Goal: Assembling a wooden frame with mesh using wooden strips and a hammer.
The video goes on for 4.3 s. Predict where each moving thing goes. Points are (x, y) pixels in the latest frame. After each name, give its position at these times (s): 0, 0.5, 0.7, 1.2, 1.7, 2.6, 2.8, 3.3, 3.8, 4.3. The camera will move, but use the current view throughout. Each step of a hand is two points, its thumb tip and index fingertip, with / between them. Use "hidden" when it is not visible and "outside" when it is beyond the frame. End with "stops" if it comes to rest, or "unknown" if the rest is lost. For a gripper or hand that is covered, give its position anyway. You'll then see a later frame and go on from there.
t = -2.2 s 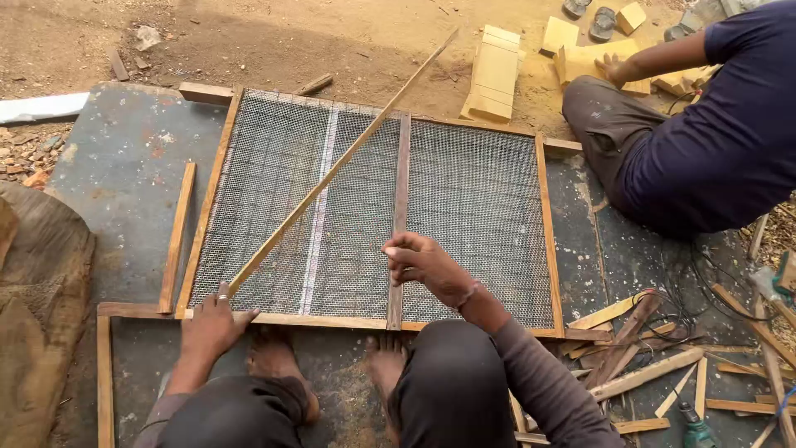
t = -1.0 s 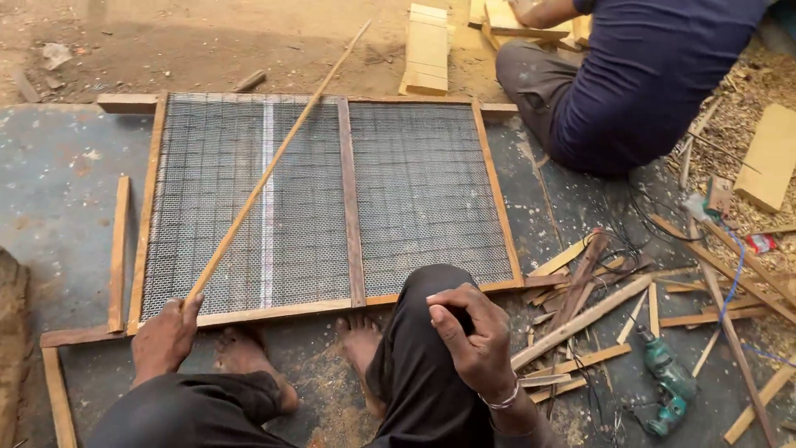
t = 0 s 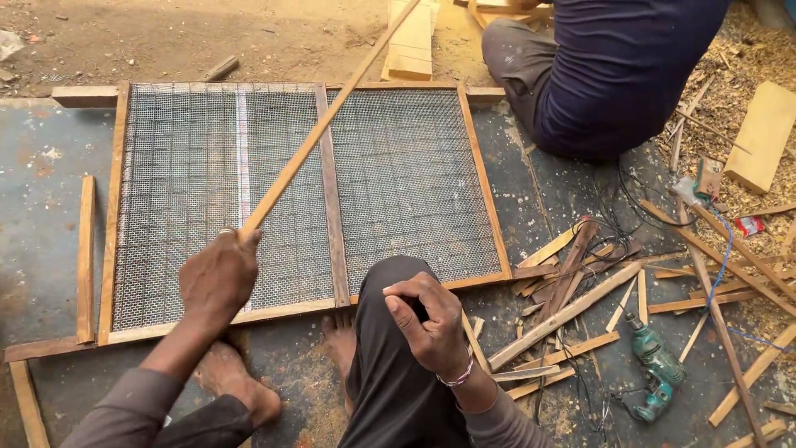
long thin light wooden strip: (323, 124) (366, 136) (367, 144) (372, 149) (375, 148) (375, 143) stops
left hand: (258, 231)/(239, 258) (316, 266)/(300, 274) (331, 275)/(314, 281) (357, 277)/(342, 283) (361, 274)/(355, 280) stops
right hand: (389, 299)/(389, 293) (388, 279)/(388, 274) (385, 277)/(385, 273) (391, 274)/(390, 269) (391, 272)/(391, 266) (392, 267)/(393, 262) (395, 267)/(394, 262) stops

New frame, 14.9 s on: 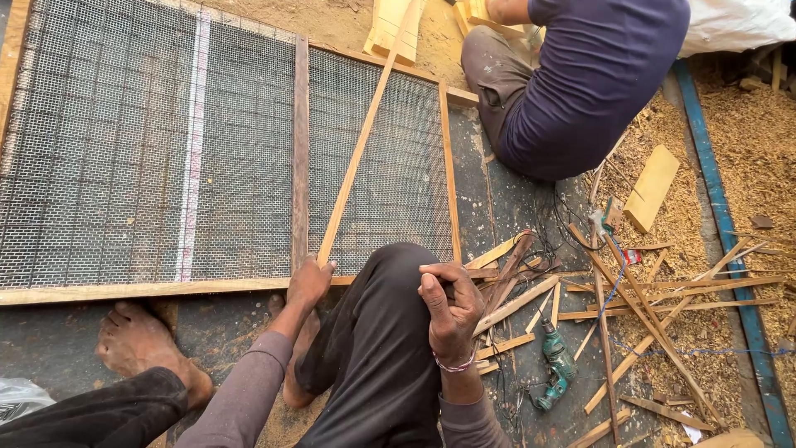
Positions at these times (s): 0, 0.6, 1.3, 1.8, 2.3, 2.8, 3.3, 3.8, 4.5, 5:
long thin light wooden strip: (367, 128) (364, 122) (364, 104) (389, 123) (389, 123) (390, 118) (388, 116) (387, 119) outside hidden
left hand: (332, 264)/(314, 257) (335, 261)/(317, 257) (328, 252)/(308, 246) (335, 266)/(317, 257) (336, 267)/(319, 259) (335, 260)/(318, 248) (336, 253)/(321, 243) (333, 250)/(316, 235) stops
right hand: (427, 276)/(425, 269) (430, 274)/(429, 267) (431, 261)/(430, 253) (434, 275)/(433, 267) stops

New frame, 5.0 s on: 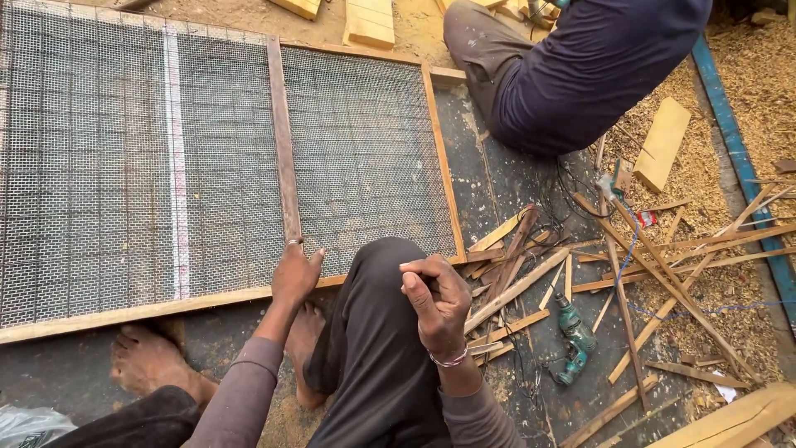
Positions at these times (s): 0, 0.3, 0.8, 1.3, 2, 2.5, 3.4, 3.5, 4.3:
long thin light wooden strip: hidden hidden hidden hidden hidden hidden (365, 113) (365, 111) (392, 135)
left hand: (322, 251)/(297, 239) (321, 251)/(295, 240) (319, 250)/(296, 239) (318, 252)/(294, 241) (322, 253)/(298, 245) (322, 258)/(299, 249) (315, 249)/(298, 233) (314, 250)/(297, 234) (300, 257)/(282, 247)
right hand: (410, 274)/(405, 269) (410, 274)/(407, 268) (409, 270)/(407, 265) (407, 270)/(404, 265) (405, 263)/(403, 260) (407, 270)/(405, 264) (323, 201)/(349, 182) (313, 201)/(337, 178) (391, 229)/(401, 224)

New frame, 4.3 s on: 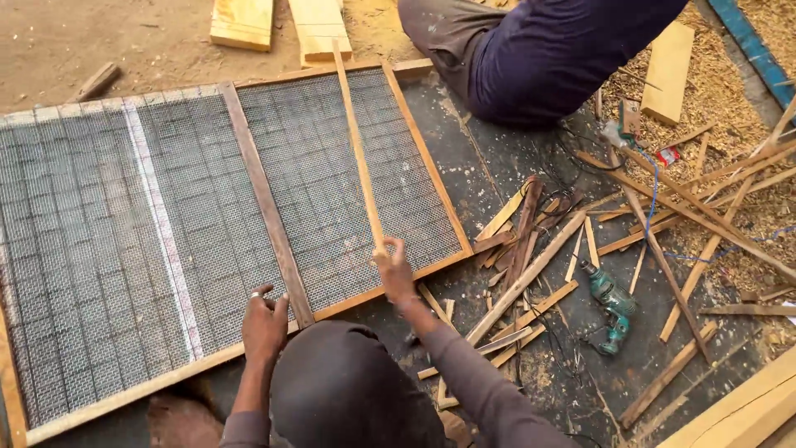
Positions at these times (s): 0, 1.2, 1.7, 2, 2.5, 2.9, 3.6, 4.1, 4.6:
long thin light wooden strip: (359, 156) (307, 164) (290, 155) (170, 91) (112, 85) (112, 83) (126, 102) (128, 103) (137, 106)
left hand: (285, 296)/(268, 287) (184, 227)/(175, 218) (164, 185)/(151, 169) (93, 129)/(36, 101) (21, 121)/(8, 143) (30, 125)/(7, 147) (59, 147)/(10, 141) (51, 155)/(5, 140) (51, 163)/(9, 162)
right hand: (375, 250)/(386, 242) (332, 174)/(326, 153) (314, 159)/(307, 146) (199, 100)/(187, 86) (150, 91)/(140, 82) (146, 87)/(137, 79) (167, 102)/(154, 88) (180, 100)/(167, 89) (183, 99)/(171, 89)

